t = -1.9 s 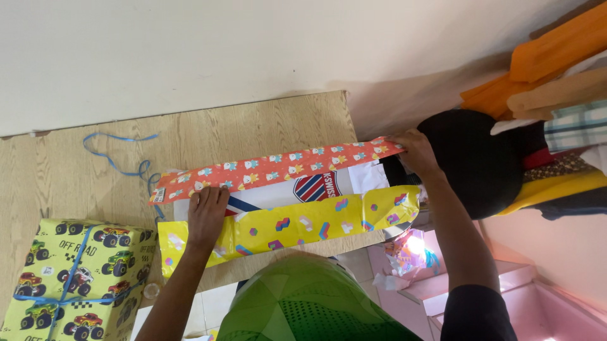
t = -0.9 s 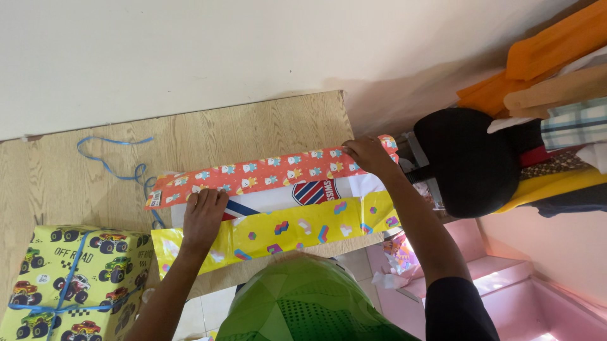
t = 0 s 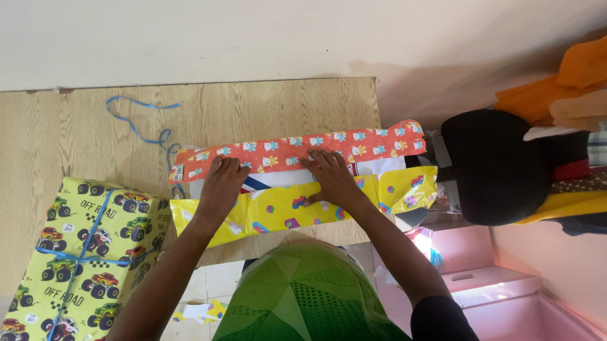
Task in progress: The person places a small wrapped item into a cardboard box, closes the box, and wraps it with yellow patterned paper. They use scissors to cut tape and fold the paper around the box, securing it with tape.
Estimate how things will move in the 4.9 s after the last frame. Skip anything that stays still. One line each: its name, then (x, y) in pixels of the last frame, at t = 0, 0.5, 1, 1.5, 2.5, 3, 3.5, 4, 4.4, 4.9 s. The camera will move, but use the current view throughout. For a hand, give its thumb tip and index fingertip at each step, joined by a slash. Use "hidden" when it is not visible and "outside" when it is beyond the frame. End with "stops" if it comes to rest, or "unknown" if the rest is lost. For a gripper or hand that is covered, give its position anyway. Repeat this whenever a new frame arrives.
red patterned wrapping paper: (294, 152) (292, 154) (289, 152) (287, 155) (289, 150) (290, 149) (282, 150) stops
yellow patterned wrapping paper: (302, 206) (300, 205) (298, 203) (297, 204) (297, 199) (298, 199) (295, 199) (300, 200) (299, 199) (306, 192)
small roll of tape: (156, 256) (156, 256) (156, 256) (156, 256) (156, 256) (156, 256) (156, 256) (156, 256) (153, 262) (150, 268)
left hand: (236, 176)/(242, 174) (261, 181)/(259, 152) (267, 176)/(272, 160) (193, 173)/(201, 155) (180, 136)/(179, 146) (176, 137)/(156, 140) (269, 185)/(268, 176) (230, 200)/(222, 194) (226, 198)/(212, 197) (148, 269)/(143, 268)
right hand: (306, 207)/(304, 159) (304, 201)/(302, 163) (299, 199)/(301, 161) (299, 199)/(298, 163) (302, 197)/(302, 161) (301, 196)/(300, 160) (298, 191)/(298, 158) (298, 191)/(297, 158) (299, 187)/(296, 157) (307, 177)/(302, 152)

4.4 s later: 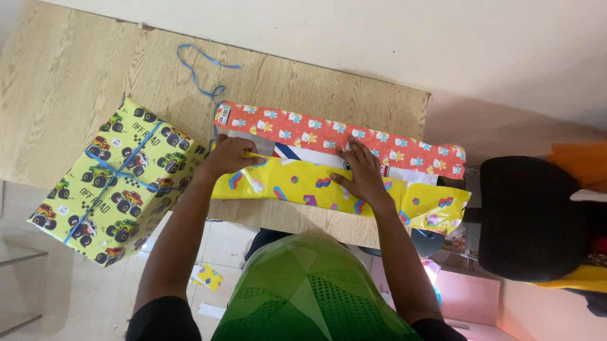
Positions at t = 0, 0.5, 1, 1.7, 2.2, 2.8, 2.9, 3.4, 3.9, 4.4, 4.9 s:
yellow patterned wrapping paper: (330, 188) (339, 184) (337, 180) (320, 180) (323, 183) stops
small roll of tape: (181, 199) (175, 203) (179, 196) (164, 197) (293, 208) (342, 234) (341, 234) (324, 228) (317, 220) (317, 215) (318, 206)
left hand: (262, 164)/(249, 160) (175, 203)/(170, 200) (187, 208)/(176, 199) (171, 199)/(165, 194) (285, 225)/(283, 214) (332, 255)/(340, 243) (331, 256)/(338, 244) (322, 254)/(316, 229) (306, 226)/(312, 218) (304, 219)/(298, 202) (308, 215)/(304, 191)
right hand: (333, 177)/(340, 149) (343, 171)/(346, 146) (343, 169)/(347, 144) (361, 168)/(377, 141) (332, 234)/(339, 198) (351, 248)/(351, 216) (349, 249)/(351, 217) (347, 227)/(340, 215) (337, 220)/(331, 215) (336, 211)/(330, 198) (330, 217)/(324, 201)

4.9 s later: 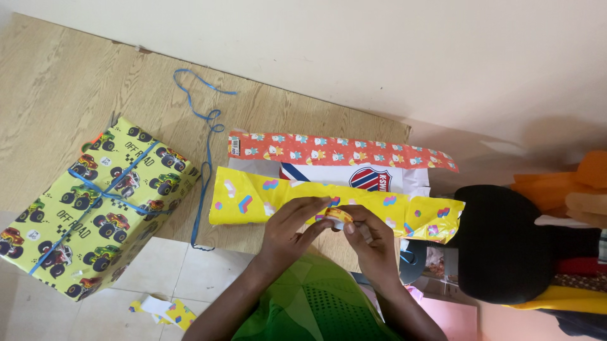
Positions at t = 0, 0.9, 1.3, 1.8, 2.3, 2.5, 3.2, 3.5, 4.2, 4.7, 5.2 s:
small roll of tape: (334, 217) (337, 232) (337, 228) (333, 226) (328, 218) (332, 218) (331, 215) (334, 220) (337, 222) stops
left hand: (329, 223)/(328, 200) (331, 232)/(333, 211) (327, 233)/(341, 214) (323, 227)/(334, 205) (318, 218)/(325, 192) (322, 220)/(332, 196) (322, 218)/(329, 195) (324, 219)/(330, 202) (327, 225)/(335, 200) stops
right hand: (346, 227)/(339, 213) (338, 246)/(359, 225) (341, 237)/(333, 232) (338, 235)/(331, 229) (333, 231)/(327, 223) (338, 227)/(330, 224) (337, 228)/(329, 220) (339, 228)/(329, 225) (342, 229)/(333, 230) (342, 233)/(331, 231) (342, 234)/(333, 232)

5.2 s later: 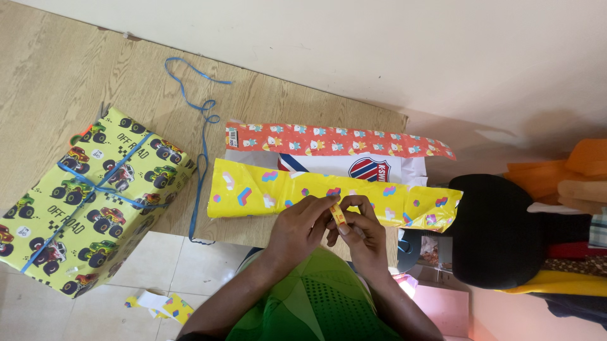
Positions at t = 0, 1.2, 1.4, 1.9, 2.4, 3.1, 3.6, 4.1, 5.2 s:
small roll of tape: (338, 215) (346, 204) (350, 204) (345, 208) stops
left hand: (327, 216)/(334, 196) (330, 223)/(342, 201) (348, 230)/(336, 191) (346, 225)/(342, 192) (345, 227)/(341, 190) (345, 228)/(340, 193) (345, 228)/(340, 193) (346, 229)/(339, 192) (331, 214)/(332, 207)
right hand: (342, 227)/(332, 224) (364, 207)/(349, 198) (356, 211)/(349, 207) (351, 219)/(344, 216) (350, 225)/(344, 218) (357, 219)/(345, 218) (354, 225)/(345, 220) (357, 230)/(338, 209) (339, 226)/(342, 216)

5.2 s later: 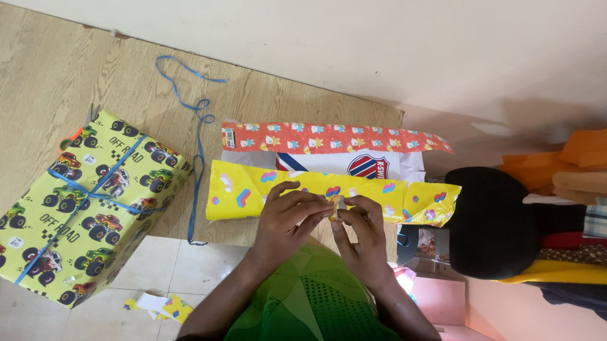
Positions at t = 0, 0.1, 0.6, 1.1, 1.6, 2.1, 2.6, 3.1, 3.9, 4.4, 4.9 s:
small roll of tape: (338, 208) (337, 208) (333, 203) (331, 205) (323, 221) (316, 234) (314, 249) (298, 300) outside (212, 336) (236, 274)
left hand: (326, 213)/(327, 206) (325, 212)/(325, 204) (323, 208)/(319, 201) (324, 206)/(318, 201) (320, 211)/(317, 205) (311, 219)/(302, 197) (321, 261)/(322, 239) (307, 311)/(310, 282) outside/(248, 337) outside/(215, 314) (241, 281)/(237, 257)
right hand: (334, 224)/(338, 215) (334, 224)/(338, 215) (333, 214)/(338, 210) (330, 212)/(335, 212) (325, 216)/(326, 211) (318, 226)/(316, 223) (315, 240)/(311, 238) (301, 289)/(294, 282) (324, 253)/(330, 245) (362, 223)/(372, 214) (373, 221)/(381, 218)

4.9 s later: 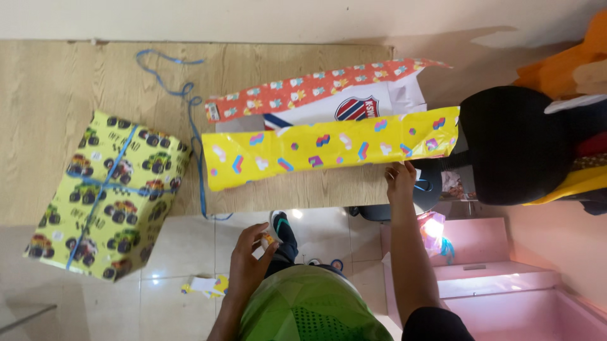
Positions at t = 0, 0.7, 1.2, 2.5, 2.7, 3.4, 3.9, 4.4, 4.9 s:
white K-Swiss shoe box: (318, 113) (339, 121) (318, 97) (367, 66) (361, 54) (338, 48) (321, 103) (320, 146) (320, 146)
red patterned wrapping paper: (315, 88) (315, 88) (321, 59) (365, 39) (371, 33) (348, 30) (323, 64) (326, 103) (326, 109)
yellow patterned wrapping paper: (330, 145) (330, 145) (334, 116) (361, 94) (362, 83) (335, 79) (334, 135) (343, 185) (343, 185)
small roll of tape: (268, 239) (312, 201) hidden hidden hidden hidden hidden (312, 224) (308, 228)
left hand: (276, 244)/(266, 223) (318, 208)/(318, 192) (312, 171)/(302, 167) (351, 136)/(343, 119) (355, 123)/(345, 105) (334, 125)/(323, 104) (332, 176)/(327, 165) (323, 222)/(314, 214) (318, 226)/(306, 218)
right hand: (397, 164)/(406, 159) (402, 104)/(407, 121) (371, 92)/(376, 95) (418, 88)/(421, 99) (423, 83)/(425, 96) (395, 74)/(401, 82) (384, 104)/(386, 109) (388, 134)/(385, 142) (428, 105)/(429, 100)

